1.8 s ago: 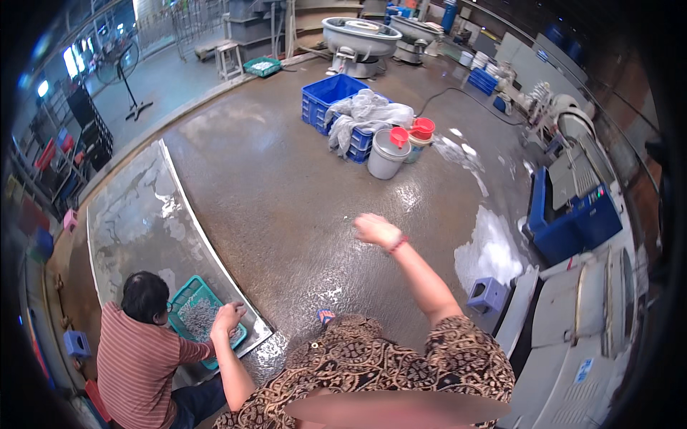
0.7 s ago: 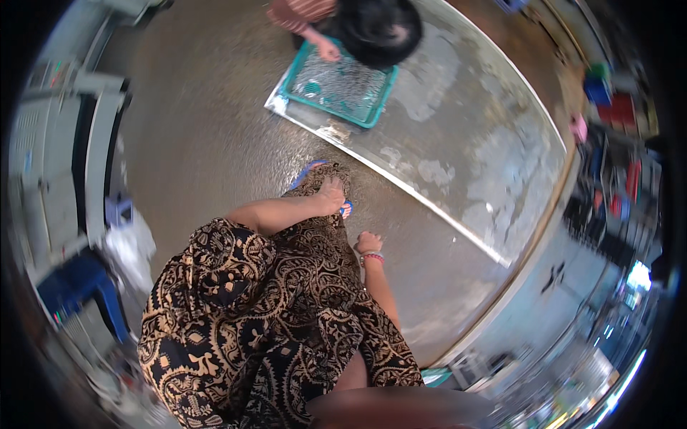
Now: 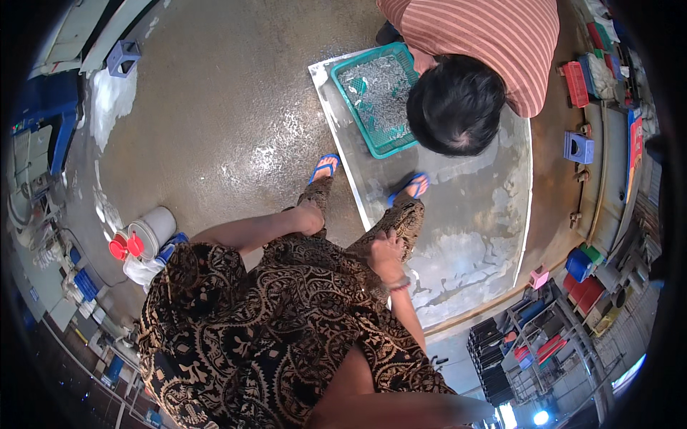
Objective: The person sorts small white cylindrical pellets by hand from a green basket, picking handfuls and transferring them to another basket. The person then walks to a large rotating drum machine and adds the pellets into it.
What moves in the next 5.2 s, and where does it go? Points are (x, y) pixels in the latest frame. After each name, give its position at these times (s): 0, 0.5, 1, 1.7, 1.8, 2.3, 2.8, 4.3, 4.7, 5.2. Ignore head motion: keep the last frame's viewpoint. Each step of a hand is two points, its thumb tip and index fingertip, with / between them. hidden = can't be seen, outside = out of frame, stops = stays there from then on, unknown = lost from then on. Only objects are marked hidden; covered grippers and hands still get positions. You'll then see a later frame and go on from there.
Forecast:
left hand: (303, 229)/(305, 228) (380, 258)/(383, 252) (430, 290)/(429, 283) (353, 124)/(354, 123) (341, 117)/(342, 116) (349, 94)/(345, 92) (370, 99)/(368, 98) (357, 82)/(353, 81) (389, 101)/(382, 96) (365, 98)/(366, 96)
right hand: (374, 256)/(375, 249) (435, 236)/(432, 237) (463, 244)/(462, 244) (380, 106)/(371, 103) (373, 103)/(366, 102) (373, 103)/(370, 102) (409, 100)/(409, 99) (401, 101)/(396, 99) (400, 99)/(392, 99) (405, 98)/(401, 99)

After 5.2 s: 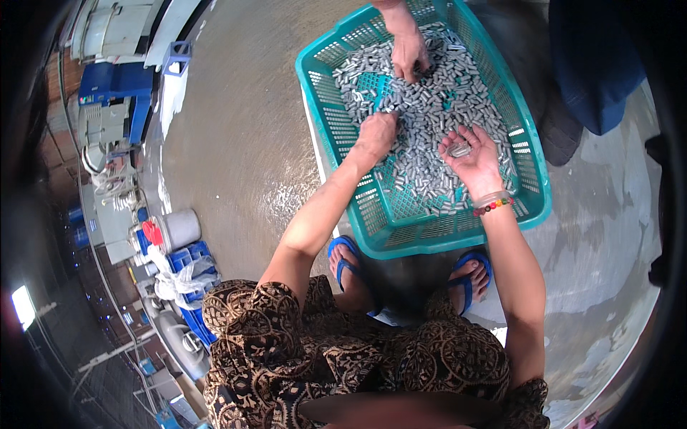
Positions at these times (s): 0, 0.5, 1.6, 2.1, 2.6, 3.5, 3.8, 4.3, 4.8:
handful of small shiny metal pieces: (460, 150) (459, 152) (463, 150) (457, 145) (463, 152) (470, 155) (476, 149) stops
left hand: (388, 125)/(392, 121) (388, 119)/(387, 114) (384, 130)/(376, 118) (417, 115)/(415, 104) (359, 101)/(350, 95) (388, 101)/(388, 95) (377, 103)/(385, 89) (386, 106)/(385, 96) (396, 111)/(393, 98)
right hand: (471, 128)/(462, 131) (461, 129)/(460, 138) (460, 126)/(463, 139) (457, 123)/(452, 134) (456, 122)/(464, 143) (464, 126)/(457, 138) (475, 124)/(472, 133) stops

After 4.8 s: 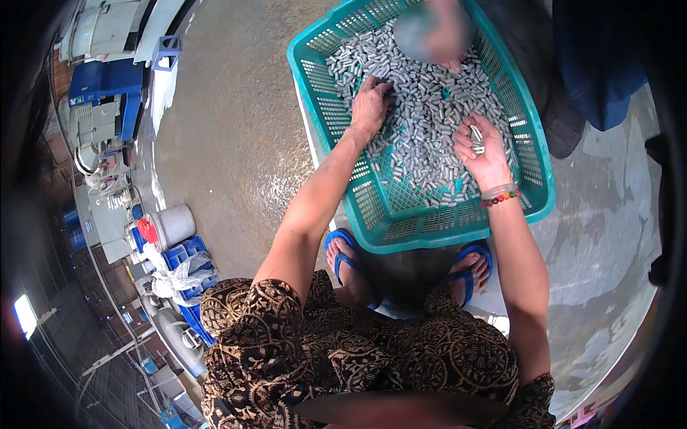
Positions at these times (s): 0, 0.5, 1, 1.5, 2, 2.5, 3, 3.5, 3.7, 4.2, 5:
handful of small shiny metal pieces: (477, 139) (475, 140) (461, 145) (473, 141) (473, 139) (472, 140) (471, 138) (470, 137) (476, 139) (463, 141) (471, 140)
left hand: (392, 99)/(389, 86) (396, 107)/(385, 99) (422, 118)/(420, 112) (384, 89)/(379, 83) (399, 103)/(399, 97) (412, 90)/(409, 83) (404, 112)/(397, 107) (446, 118)/(439, 101) (389, 91)/(388, 85) (424, 109)/(428, 105) (405, 96)/(402, 93)
right hand: (475, 114)/(471, 123) (474, 114)/(469, 124) (459, 115)/(444, 121) (470, 115)/(469, 126) (471, 114)/(470, 125) (470, 114)/(469, 125) (470, 115)/(465, 120) (474, 109)/(461, 112) (474, 111)/(476, 126) (463, 114)/(444, 114) (468, 116)/(467, 129)

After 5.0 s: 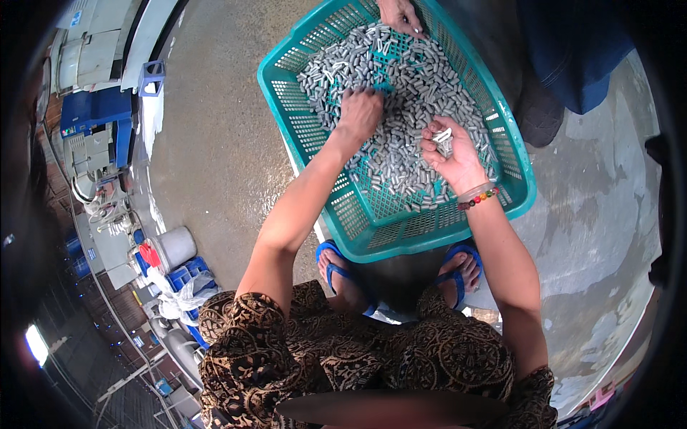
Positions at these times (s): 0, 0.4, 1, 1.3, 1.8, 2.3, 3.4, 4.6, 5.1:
handful of small shiny metal pieces: (443, 140) (433, 152) (433, 157) (436, 151) (440, 147) (439, 148) (442, 145) (436, 153) (439, 153)
left hand: (377, 104)/(373, 101) (416, 135)/(415, 128) (339, 70)/(336, 55) (360, 88)/(358, 79) (365, 89)/(362, 83) (343, 99)/(346, 81) (344, 93)/(340, 91) (372, 79)/(366, 77) (428, 133)/(424, 121)
right hand: (438, 117)/(439, 130) (432, 121)/(422, 132) (423, 125)/(433, 149) (430, 120)/(437, 143) (435, 117)/(441, 138) (434, 118)/(440, 139) (439, 118)/(439, 133) (426, 125)/(429, 144) (437, 118)/(431, 129)

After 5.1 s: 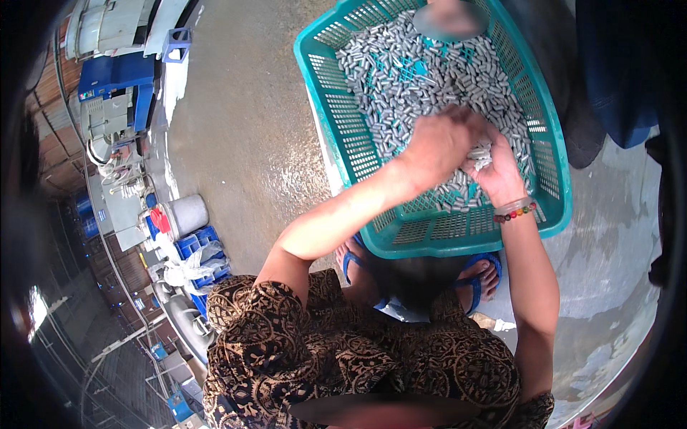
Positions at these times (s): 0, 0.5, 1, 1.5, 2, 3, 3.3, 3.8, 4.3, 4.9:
left hand: (474, 134)/(472, 121) (391, 61)/(376, 55) (385, 69)/(384, 63) (420, 69)/(421, 65) (396, 59)/(387, 59) (392, 54)/(385, 49) (465, 115)/(461, 99) (386, 53)/(376, 48) (400, 62)/(400, 58) (407, 47)/(400, 54)
right hand: (483, 118)/(476, 129) (476, 125)/(479, 144) (477, 123)/(480, 140) (482, 121)/(480, 136) (479, 118)/(483, 136) (484, 119)/(488, 141) (489, 111)/(486, 129) (490, 118)/(489, 148) (485, 118)/(485, 141) (486, 118)/(485, 139)

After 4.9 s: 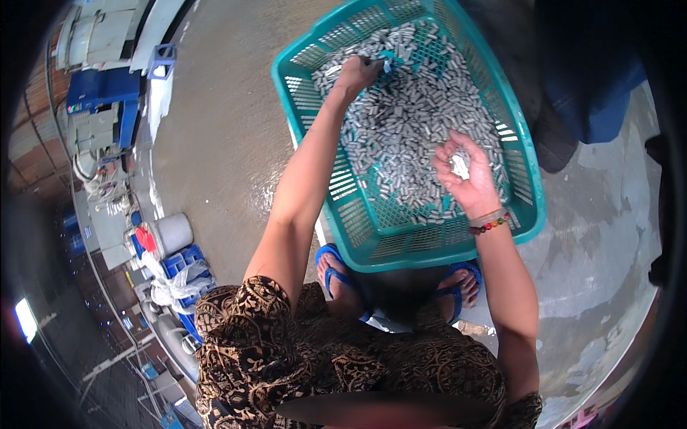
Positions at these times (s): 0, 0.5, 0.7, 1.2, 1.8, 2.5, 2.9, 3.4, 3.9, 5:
left hand: (380, 66)/(374, 73) (409, 97)/(405, 87) (422, 119)/(424, 97) (431, 140)/(429, 129) (335, 78)/(332, 66) (353, 93)/(354, 96) (345, 72)/(354, 74) (343, 72)/(351, 77) (374, 89)/(362, 90) (373, 87)/(372, 69)
right hand: (456, 132)/(456, 152) (452, 131)/(430, 137) (453, 128)/(436, 137) (456, 130)/(436, 135) (452, 135)/(449, 147) (454, 132)/(451, 146) (457, 133)/(453, 146) (454, 134)/(450, 147) (457, 134)/(452, 146) (448, 139)/(438, 147)

